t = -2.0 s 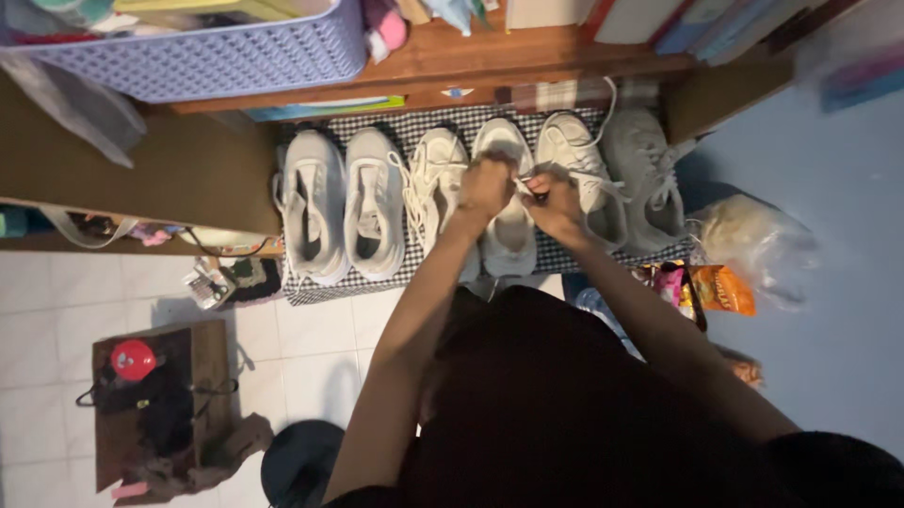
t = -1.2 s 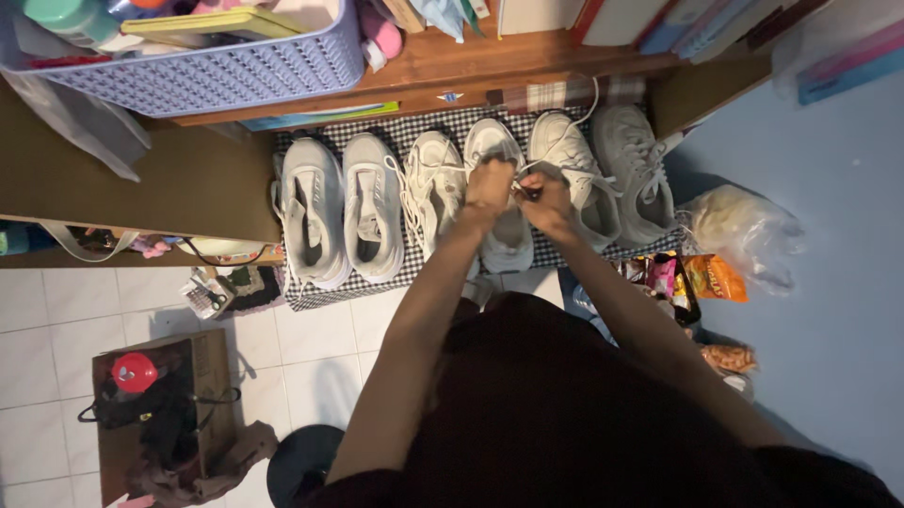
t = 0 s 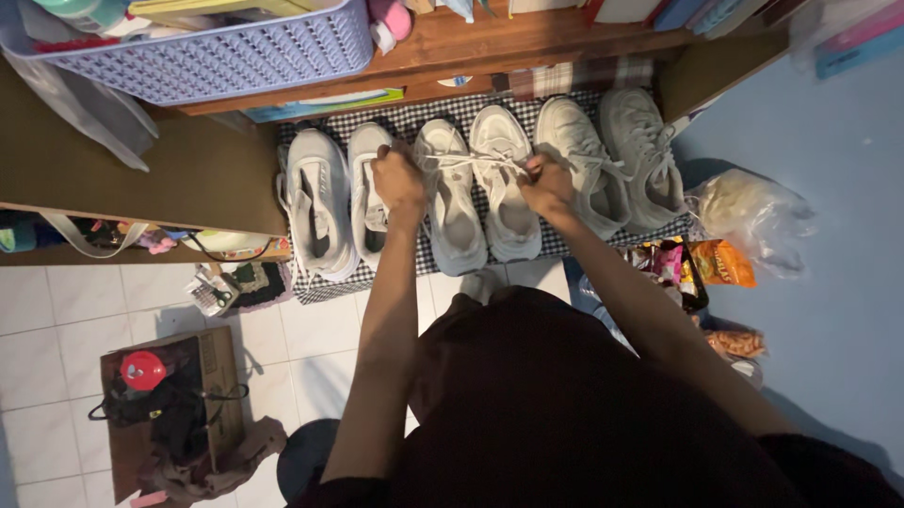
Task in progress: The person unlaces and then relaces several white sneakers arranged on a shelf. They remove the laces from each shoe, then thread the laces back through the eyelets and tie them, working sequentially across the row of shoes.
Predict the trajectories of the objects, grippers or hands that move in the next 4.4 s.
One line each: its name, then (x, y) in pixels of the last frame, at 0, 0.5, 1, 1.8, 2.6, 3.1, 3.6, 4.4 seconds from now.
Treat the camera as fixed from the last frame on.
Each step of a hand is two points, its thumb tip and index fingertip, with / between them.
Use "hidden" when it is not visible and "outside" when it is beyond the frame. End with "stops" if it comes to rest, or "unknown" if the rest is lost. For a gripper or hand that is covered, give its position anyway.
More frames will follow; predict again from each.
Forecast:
white shoelace: (483, 161) (512, 163) (491, 163) (499, 161) (496, 158) (494, 161) (509, 160) (502, 154)
left hand: (414, 164)/(410, 151) (501, 164)/(502, 161) (482, 185)/(473, 151) (505, 171)/(497, 168) (489, 175)/(486, 173) (487, 178)/(479, 171) (487, 179)/(484, 172) (471, 143)/(469, 146)
right hand: (521, 177)/(531, 167) (520, 177)/(522, 162) (509, 173)/(507, 165) (515, 170)/(513, 166) (520, 161)/(519, 160) (511, 171)/(511, 162) (555, 136)/(561, 137) (528, 173)/(537, 167)

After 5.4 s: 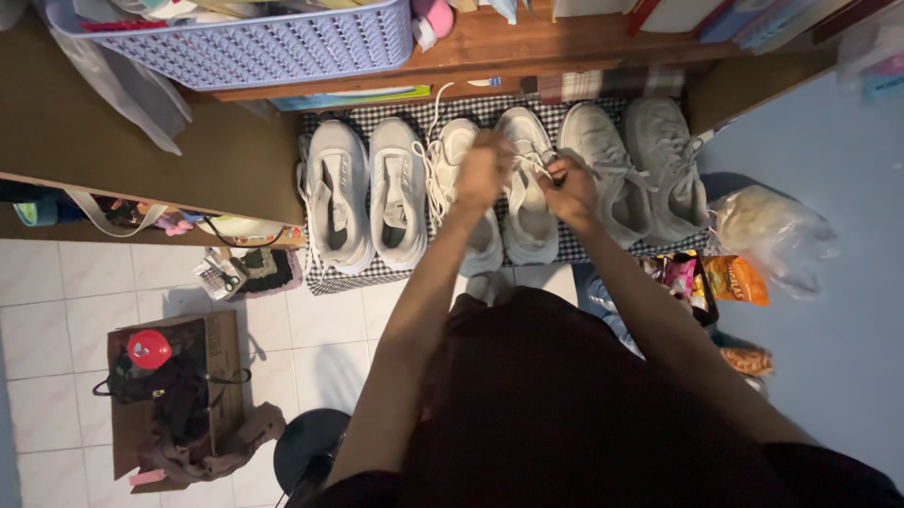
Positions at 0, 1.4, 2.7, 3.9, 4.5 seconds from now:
white shoelace: (527, 162) (529, 168) (529, 164) (514, 161) (503, 153)
left hand: (506, 161)/(509, 151) (521, 165)/(519, 161) (519, 163)/(519, 158) (482, 158)/(478, 155) (529, 192)/(502, 157)
right hand: (543, 178)/(552, 173) (542, 181)/(542, 155) (544, 161)/(546, 158) (544, 168)/(544, 163) (525, 165)/(523, 156)

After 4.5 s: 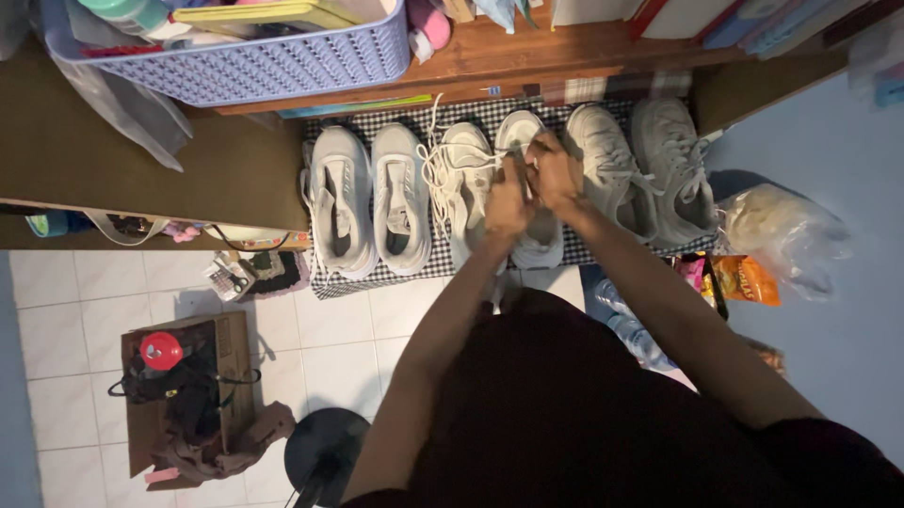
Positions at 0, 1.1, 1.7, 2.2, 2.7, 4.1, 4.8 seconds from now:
white shoelace: (508, 154) (507, 164) (536, 163) (541, 158) (536, 161) (534, 160) (548, 156)
left hand: (535, 194)/(508, 158) (504, 191)/(485, 163) (505, 191)/(481, 151) (502, 193)/(474, 155) (505, 194)/(488, 147) (515, 175)/(502, 156) (514, 177)/(505, 166)
right hand: (531, 167)/(529, 158) (537, 159)/(540, 145) (600, 140)/(606, 129) (601, 148)/(608, 135) (550, 160)/(553, 153) (542, 164)/(540, 159) (557, 159)/(553, 148)

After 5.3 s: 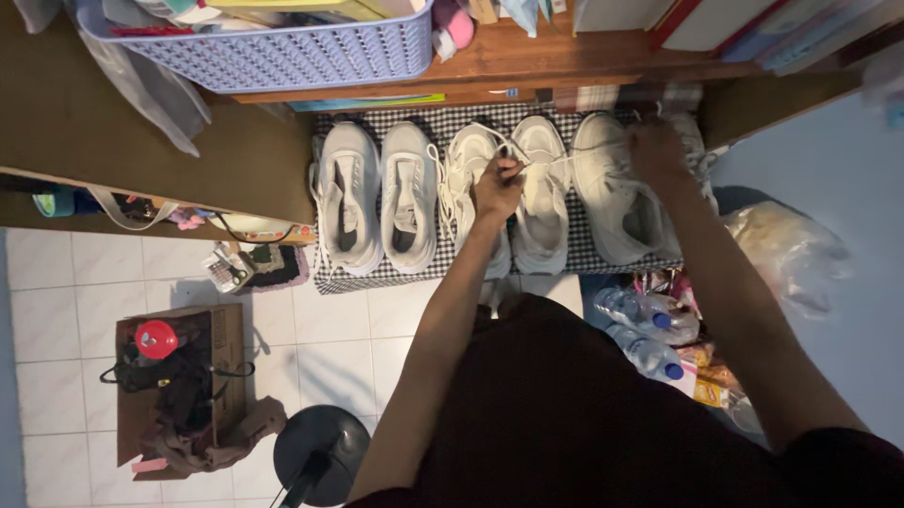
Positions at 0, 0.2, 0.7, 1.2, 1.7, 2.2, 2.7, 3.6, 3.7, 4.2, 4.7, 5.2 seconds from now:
white shoelace: (576, 152) (570, 158) (581, 156) (562, 164) (583, 161) (581, 157) (579, 163) (572, 166) (567, 167) (567, 162) (564, 160) (561, 157)
left hand: (522, 177)/(517, 163) (524, 177)/(518, 166) (522, 180)/(519, 166) (520, 179)/(516, 167) (522, 179)/(520, 167) (516, 180)/(517, 165) (517, 181)/(517, 168) (532, 177)/(526, 163) (529, 180)/(527, 160) (528, 156)/(532, 156) (531, 159)/(535, 146) (530, 158)/(528, 160)
right hand: (617, 145)/(614, 147) (590, 157)/(590, 145) (620, 147)/(623, 143) (558, 168)/(560, 166) (615, 149)/(623, 142) (601, 156)/(603, 159) (581, 163)/(582, 166) (569, 170)/(568, 168) (568, 171)/(568, 168) (557, 170)/(562, 161) (558, 172)/(560, 161) (546, 166)/(558, 143)

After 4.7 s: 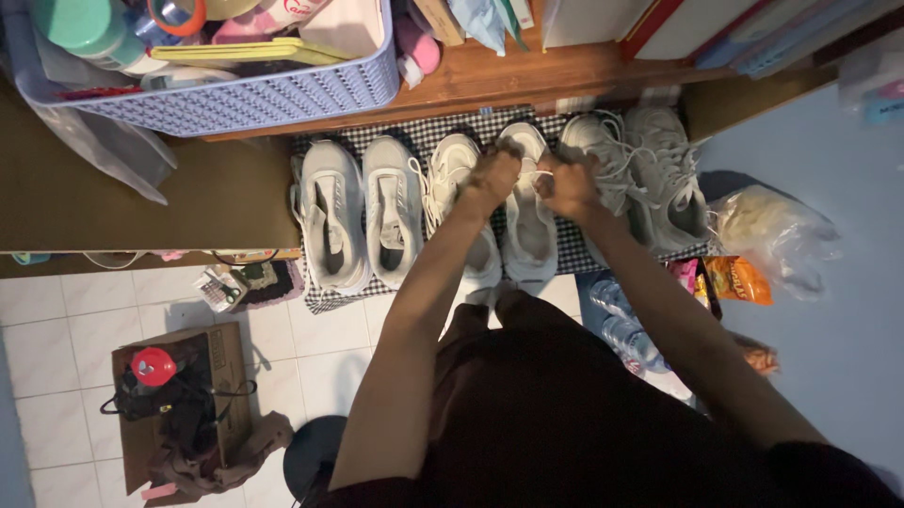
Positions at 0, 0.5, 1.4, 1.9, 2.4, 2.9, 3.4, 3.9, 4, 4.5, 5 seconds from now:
white sneaker: (528, 203) (525, 201) (521, 213) (521, 220) (522, 222) (520, 225) (524, 247) stops
white shoelace: (544, 172) (540, 171) (533, 178) (541, 185) (560, 167) (579, 135) (583, 137) (555, 165) (521, 192) (486, 183) (509, 202)
left hand: (510, 173)/(513, 159) (509, 172)/(508, 174) (510, 189)/(504, 180) (504, 195)/(501, 183) (496, 199)/(495, 178) (518, 189)/(505, 161) (499, 201)/(520, 181) (510, 176)/(518, 176) (523, 170)/(530, 161) (404, 144)/(414, 142) (484, 158)/(501, 134)
right hand: (538, 186)/(540, 174) (524, 183)/(535, 158) (530, 185)/(523, 179) (539, 190)/(536, 178) (579, 158)/(581, 153) (599, 144)/(595, 135) (652, 99)/(647, 93) (604, 133)/(586, 118) (556, 151)/(523, 148) (597, 234)/(589, 237) (550, 209)/(539, 210)

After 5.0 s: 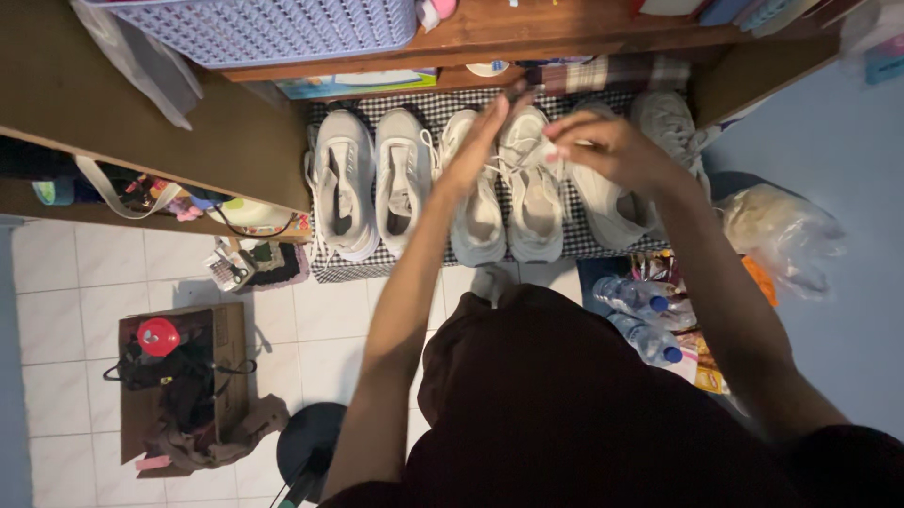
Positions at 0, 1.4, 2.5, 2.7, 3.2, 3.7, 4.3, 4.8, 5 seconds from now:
white sneaker: (473, 189) (473, 189) (477, 185) (490, 181) (473, 184) stops
white shoelace: (520, 152) (497, 159) (467, 186) (480, 187) (476, 181) (423, 171) stops
left hand: (497, 112)/(514, 94) (469, 109)/(495, 134) (470, 199)/(463, 193) (479, 198)/(471, 188) (487, 197)/(463, 161) (404, 196)/(419, 180) (411, 210)/(422, 206) (395, 192)/(425, 182) (389, 198)/(425, 185)
right hand: (560, 149)/(549, 153) (538, 146)/(536, 131) (553, 200)/(561, 160) (560, 200)/(568, 162) (509, 180)/(506, 160) (444, 144)/(439, 139) (426, 141)/(432, 134) (442, 85)/(430, 144) (447, 87)/(428, 145)

